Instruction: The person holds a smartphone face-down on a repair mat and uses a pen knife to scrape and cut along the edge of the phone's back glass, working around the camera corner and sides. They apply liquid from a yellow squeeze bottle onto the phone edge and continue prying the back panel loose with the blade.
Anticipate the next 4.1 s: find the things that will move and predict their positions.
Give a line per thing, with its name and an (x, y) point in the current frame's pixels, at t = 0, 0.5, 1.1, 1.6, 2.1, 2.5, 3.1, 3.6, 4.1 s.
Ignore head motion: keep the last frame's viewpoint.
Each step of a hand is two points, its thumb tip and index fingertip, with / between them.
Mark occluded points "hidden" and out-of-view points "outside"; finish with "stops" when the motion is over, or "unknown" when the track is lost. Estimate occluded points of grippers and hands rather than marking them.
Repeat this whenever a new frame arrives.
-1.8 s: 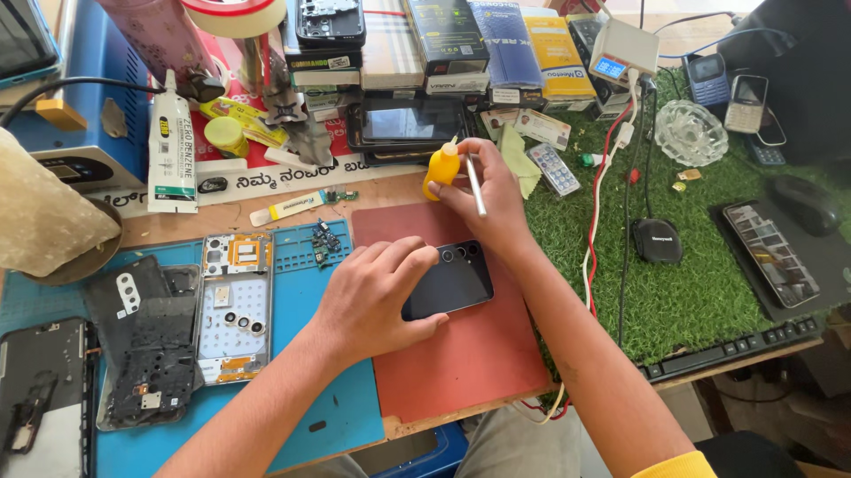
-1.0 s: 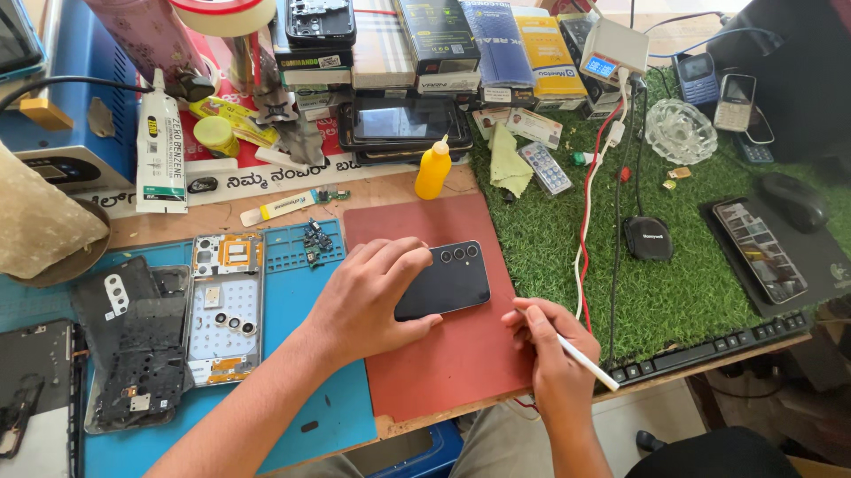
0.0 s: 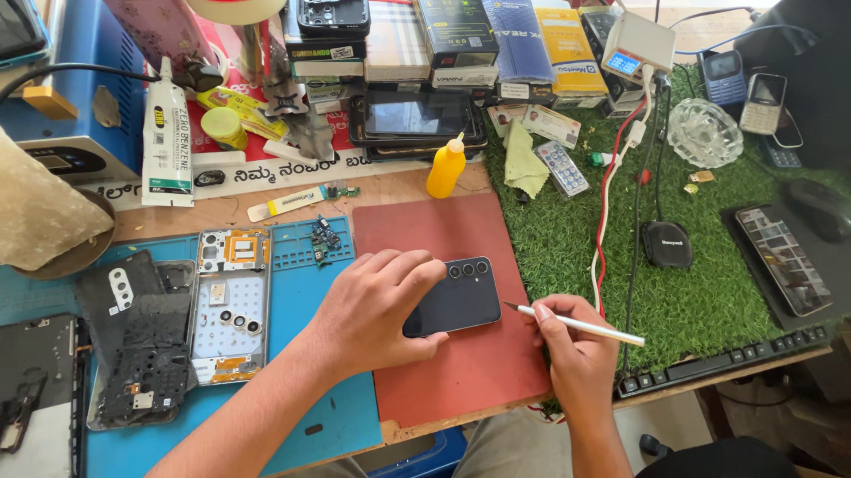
dark blue smartphone: (441, 299) (432, 295) (424, 301) (385, 289) (374, 276) (366, 272) (352, 270) (361, 272) (360, 270)
white-handled pen knife: (576, 324) (563, 325) (529, 335) (474, 335) (446, 341) (454, 321) (432, 314) (472, 291) (453, 272)
left hand: (438, 340)/(437, 266) (429, 335)/(426, 264) (420, 339)/(409, 268) (384, 329)/(372, 255) (375, 312)/(364, 245) (367, 308)/(355, 241) (354, 305)/(342, 241) (361, 307)/(351, 241) (359, 304)/(350, 240)
right hand: (541, 310)/(537, 307) (532, 312)/(525, 311) (500, 318)/(503, 315) (452, 320)/(458, 316) (433, 316)/(438, 305) (432, 299)/(437, 295) (414, 292)/(418, 287) (442, 282)/(442, 292) (427, 272)/(435, 284)

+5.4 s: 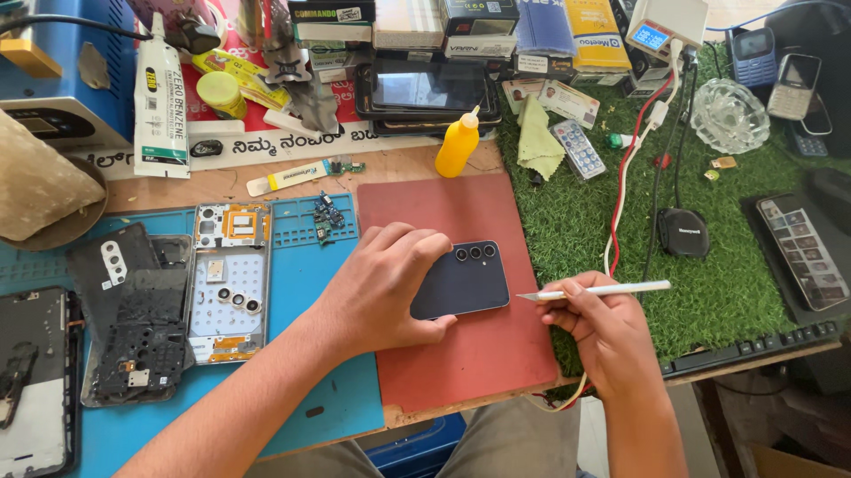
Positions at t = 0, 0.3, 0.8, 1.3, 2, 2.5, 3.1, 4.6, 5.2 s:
dark blue smartphone: (449, 281) (455, 277) (453, 279) (444, 290) (469, 280) (476, 280) (477, 273) (535, 343) (471, 274)
white-handled pen knife: (594, 291) (587, 307) (585, 306) (568, 310) (600, 313) (603, 334) (598, 327) (693, 329) (583, 239)
left hand: (445, 322)/(445, 242) (454, 317)/(454, 238) (452, 317)/(452, 239) (442, 329)/(442, 251) (466, 318)/(470, 242) (472, 319)/(476, 243) (478, 311)/(475, 237) (560, 327)/(544, 287) (485, 253)/(466, 215)
right hand: (573, 285)/(562, 290) (559, 297)/(546, 305) (555, 296)/(543, 305) (530, 299)/(532, 316) (565, 301)/(554, 306) (566, 314)/(558, 314) (568, 308)/(558, 305) (665, 316)/(650, 305) (548, 229)/(550, 224)

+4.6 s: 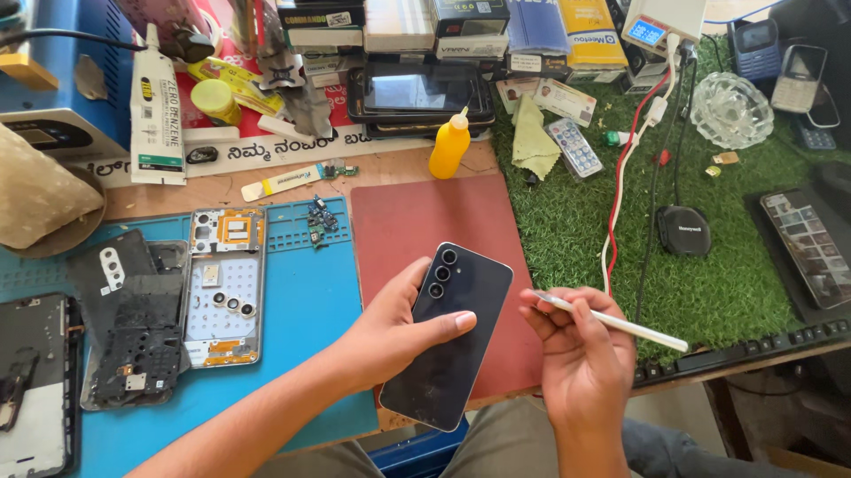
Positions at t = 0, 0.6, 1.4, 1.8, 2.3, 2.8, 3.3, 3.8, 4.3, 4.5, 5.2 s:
dark blue smartphone: (448, 335) (407, 270) (390, 264) (389, 265) (402, 269) (413, 276) (421, 277) (422, 281) (414, 289) (410, 290) (417, 288)
white-handled pen knife: (609, 320) (517, 234) (481, 238) (479, 237) (500, 243) (520, 241) (531, 238) (534, 228) (526, 245) (519, 247) (513, 260)
left hand: (468, 318)/(464, 280) (417, 248)/(406, 212) (400, 250)/(384, 210) (398, 252)/(383, 212) (411, 257)/(397, 214) (422, 266)/(414, 226) (430, 268)/(423, 227) (432, 273)/(428, 233) (423, 280)/(419, 241) (419, 281)/(415, 240) (428, 276)/(422, 235)
right hand: (583, 307)/(571, 296) (484, 224)/(487, 219) (444, 223)/(450, 221) (443, 225)/(449, 221) (461, 234)/(467, 227) (481, 240)/(485, 230) (495, 240)/(496, 231) (505, 236)/(504, 232) (496, 245)/(498, 239) (488, 247)/(492, 240) (477, 253)/(479, 247)

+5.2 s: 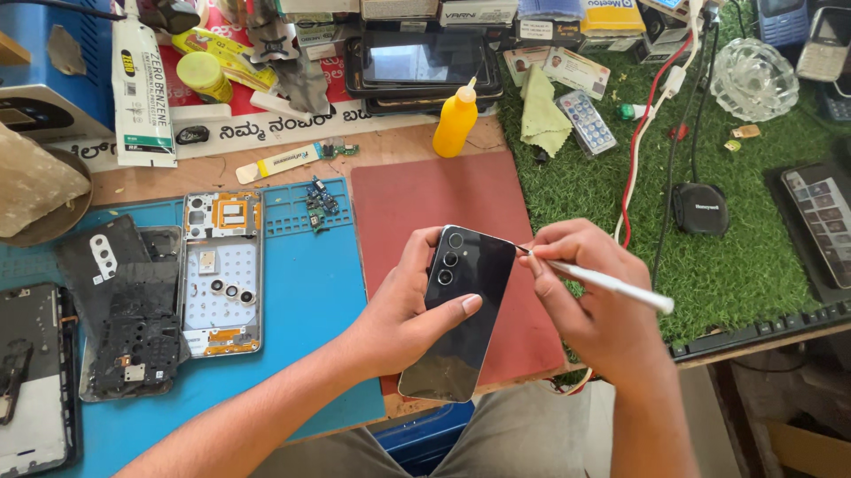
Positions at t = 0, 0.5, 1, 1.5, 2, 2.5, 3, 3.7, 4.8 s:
dark blue smartphone: (459, 313) (473, 359) (493, 363) (494, 362) (508, 388) (524, 395) (561, 405) (611, 446) outside
white-handled pen knife: (594, 278) (659, 258) (730, 284) (688, 379) (736, 433) (787, 412) outside outside hidden
left hand: (475, 299)/(463, 240) (495, 352)/(484, 280) (512, 358)/(496, 277) (519, 346)/(472, 256) (536, 367)/(474, 262) (554, 374)/(481, 251) (597, 378)/(507, 229) (657, 410)/(550, 227) outside/(590, 202)
right hand: (540, 266)/(544, 258) (602, 286)/(591, 275) (659, 291)/(656, 280) (610, 341)/(619, 322) (623, 364)/(639, 342) (649, 341)/(662, 329) (726, 340)/(748, 323) (809, 316)/(845, 286) outside

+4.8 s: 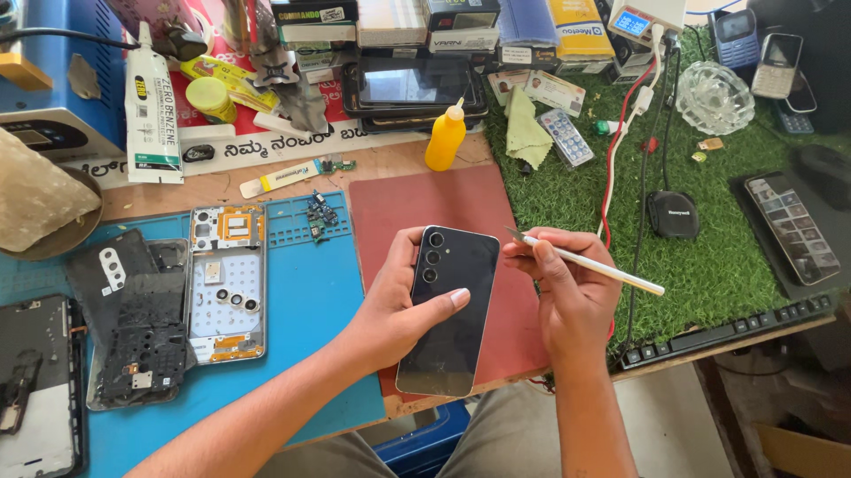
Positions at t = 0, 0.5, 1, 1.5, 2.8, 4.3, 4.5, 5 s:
dark blue smartphone: (448, 309) (440, 303) (490, 277) (480, 294) (437, 255) (395, 262) (400, 275) (347, 235)
white-handled pen knife: (585, 262) (576, 260) (626, 241) (675, 246) (642, 252) (543, 227) (589, 228) (705, 239)
left hand: (463, 297)/(445, 244) (455, 289)/(437, 231) (509, 258)/(485, 198) (505, 269)/(471, 186) (455, 228)/(409, 156) (414, 229)/(370, 145) (420, 239)/(377, 145) (370, 241)/(335, 114)
right hand: (545, 249)/(545, 239) (533, 245)/(533, 235) (566, 226)/(564, 218) (612, 223)/(607, 213) (561, 220)/(568, 212) (469, 174)/(492, 163) (499, 175)/(517, 163) (539, 179)/(573, 145)

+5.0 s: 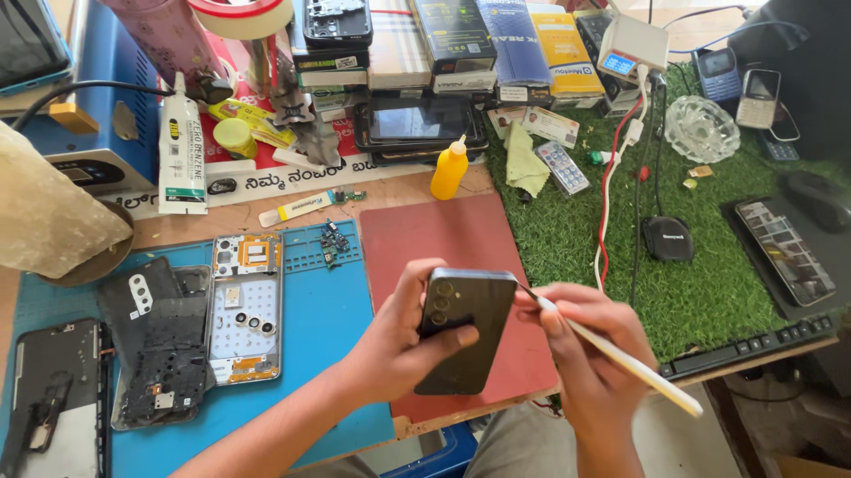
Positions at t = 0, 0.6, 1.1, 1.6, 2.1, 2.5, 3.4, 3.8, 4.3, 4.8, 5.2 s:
dark blue smartphone: (461, 332) (487, 412) (453, 316) (415, 274) (427, 259) (434, 270) (431, 288) (430, 289) (418, 300) stops
white-handled pen knife: (608, 348) (586, 398) (600, 277) (559, 241) (560, 255) (565, 279) (566, 296) (553, 315) (505, 279) (556, 257) (558, 256)
left hand: (471, 334)/(454, 275) (463, 402)/(454, 362) (464, 296)/(452, 245) (441, 266)/(433, 202) (445, 288)/(438, 213) (442, 302)/(446, 240) (438, 321)/(439, 261) (437, 320)/(439, 264) (427, 329)/(430, 274) stops
right hand: (548, 317)/(562, 306) (599, 412)/(603, 383) (554, 265)/(555, 258) (520, 239)/(522, 236) (522, 253)/(529, 251) (542, 272)/(541, 259) (535, 290)/(532, 286) (517, 295)/(521, 294) (482, 294)/(488, 286) (532, 271)/(525, 270) (543, 266)/(538, 273)

